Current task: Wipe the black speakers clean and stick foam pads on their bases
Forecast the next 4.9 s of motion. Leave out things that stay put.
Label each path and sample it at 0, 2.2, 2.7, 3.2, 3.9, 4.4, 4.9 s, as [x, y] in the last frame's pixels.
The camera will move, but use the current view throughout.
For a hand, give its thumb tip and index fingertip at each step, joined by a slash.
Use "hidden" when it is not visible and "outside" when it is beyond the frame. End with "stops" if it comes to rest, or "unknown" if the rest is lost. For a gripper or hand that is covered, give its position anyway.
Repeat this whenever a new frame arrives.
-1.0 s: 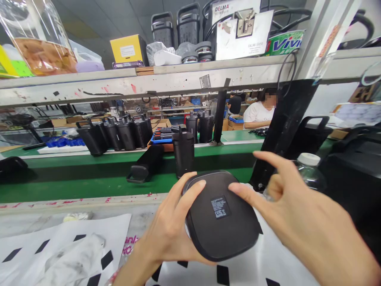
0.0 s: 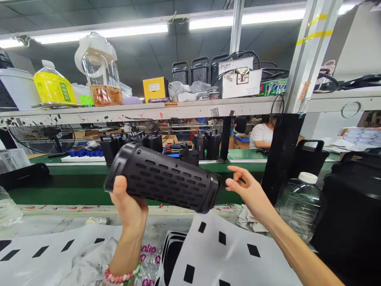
black Merkury speaker with handle: [166, 180] [221, 225] [210, 221] [215, 213] [213, 218] [230, 229] [232, 233]
left hand: [122, 174]/[127, 162] [183, 213]/[183, 203] [184, 219]/[174, 198] [173, 208]/[179, 208] [174, 209]/[177, 202] [183, 210]/[188, 211] [186, 220]/[186, 207]
right hand: [223, 183]/[220, 173] [270, 217]/[275, 233] [253, 218]/[248, 211] [260, 221]/[260, 202] [254, 218]/[251, 213] [299, 217]/[295, 237] [294, 218]/[294, 236]

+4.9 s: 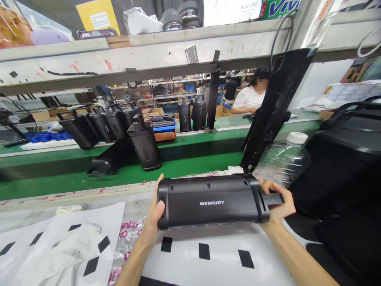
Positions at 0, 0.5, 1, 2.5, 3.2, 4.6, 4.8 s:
black Merkury speaker with handle: [211, 202] [222, 216] [208, 223] [200, 199] [201, 198] [208, 198] [207, 184]
left hand: [162, 198]/[166, 182] [165, 205]/[171, 184] [212, 206]/[185, 149] [201, 168]/[180, 147] [205, 173]/[181, 146] [215, 179]/[181, 144] [222, 183]/[175, 148]
right hand: [275, 179]/[272, 196] [361, 175]/[338, 209] [212, 123]/[225, 146] [202, 158]/[201, 149] [198, 158]/[203, 133] [213, 149]/[208, 126] [212, 136]/[210, 129]

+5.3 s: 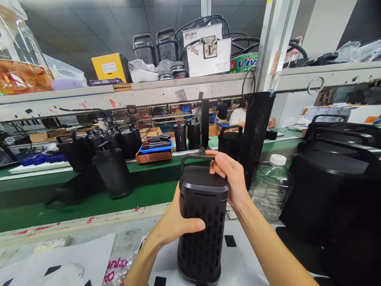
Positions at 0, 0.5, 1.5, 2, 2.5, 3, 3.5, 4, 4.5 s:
black Merkury speaker with handle: [202, 225] [196, 186] [221, 192] [204, 180] [202, 188] [210, 183] [210, 191] [256, 208] [214, 186]
left hand: [207, 219]/[190, 173] [200, 205]/[170, 167] [155, 174]/[173, 179] [153, 181]/[158, 177] [149, 181]/[150, 171] [134, 185]/[155, 175] [164, 183]/[170, 182] [164, 191]/[179, 184] [159, 178]/[170, 178]
right hand: [215, 154]/[206, 152] [218, 149]/[206, 148] [320, 154]/[320, 177] [271, 144]/[261, 152] [271, 144]/[269, 160] [328, 147]/[297, 167] [284, 167]/[266, 177] unknown

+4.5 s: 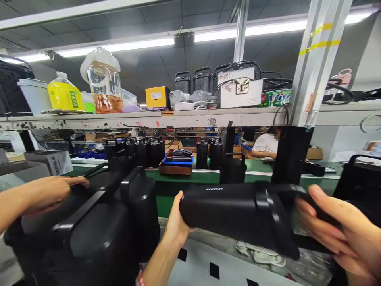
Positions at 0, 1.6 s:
black Merkury speaker with handle: [238, 213] [219, 181]
left hand: [183, 191]/[192, 193] outside/[219, 284]
right hand: [295, 186]/[299, 208] [222, 146]/[218, 149]

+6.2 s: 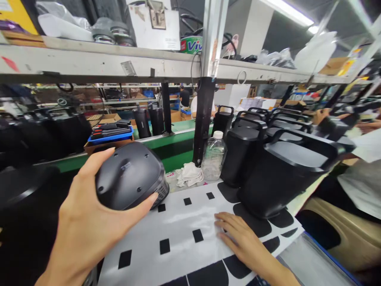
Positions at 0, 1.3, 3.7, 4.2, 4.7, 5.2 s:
black Merkury speaker with handle: [134, 178] [107, 205] [154, 200] [162, 209] [158, 218] [161, 218]
white backing sheet of foam pads: [193, 234] [209, 223] [184, 272] stops
left hand: [142, 189]/[113, 147] [141, 230]/[83, 172] [168, 221]/[134, 180] [179, 234]/[121, 182] [188, 248]/[123, 190] [189, 252]/[107, 199]
right hand: [219, 231]/[214, 222] [169, 253]/[163, 235] unknown

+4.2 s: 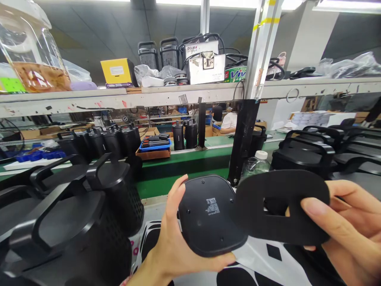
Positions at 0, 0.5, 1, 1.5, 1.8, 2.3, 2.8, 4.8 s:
black Merkury speaker with handle: [211, 214] [209, 222] [212, 222] [212, 222] [213, 223] [213, 222] [213, 220] [172, 197]
black foam pad with square cutout: hidden hidden [224, 221] [221, 221] [221, 222] [222, 221] [221, 219] [141, 185]
left hand: [223, 247]/[188, 184] [233, 264]/[190, 190] [235, 268]/[181, 193] [234, 269]/[181, 193] [234, 270]/[183, 191] [234, 269]/[181, 194] [233, 266]/[180, 193] [148, 206]/[134, 178]

